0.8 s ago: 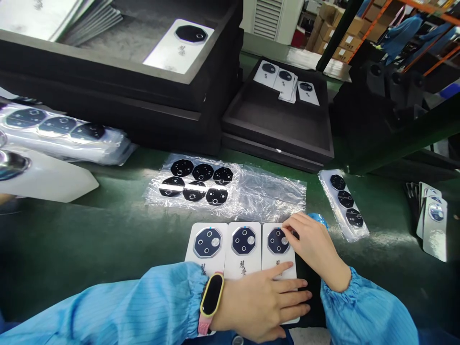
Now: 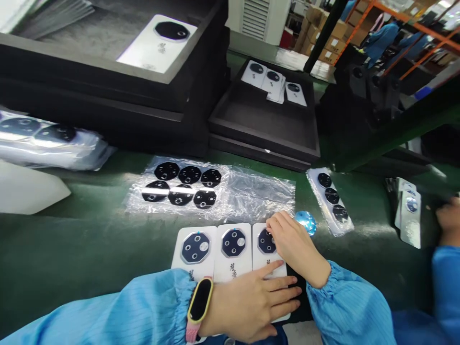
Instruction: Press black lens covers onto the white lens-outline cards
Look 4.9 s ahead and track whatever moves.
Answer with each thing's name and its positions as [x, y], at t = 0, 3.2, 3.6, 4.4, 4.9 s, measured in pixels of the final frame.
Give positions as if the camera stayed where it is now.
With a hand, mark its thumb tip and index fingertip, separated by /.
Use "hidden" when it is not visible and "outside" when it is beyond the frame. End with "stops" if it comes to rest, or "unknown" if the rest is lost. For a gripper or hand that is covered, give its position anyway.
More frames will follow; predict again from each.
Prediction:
blue protective film: [267, 241] [267, 241] [267, 242] [279, 251] [303, 225]
right hand: [272, 224]/[267, 232] [269, 227]/[272, 232] [267, 235]/[272, 236] [285, 243]/[291, 253] [313, 214]/[312, 221]

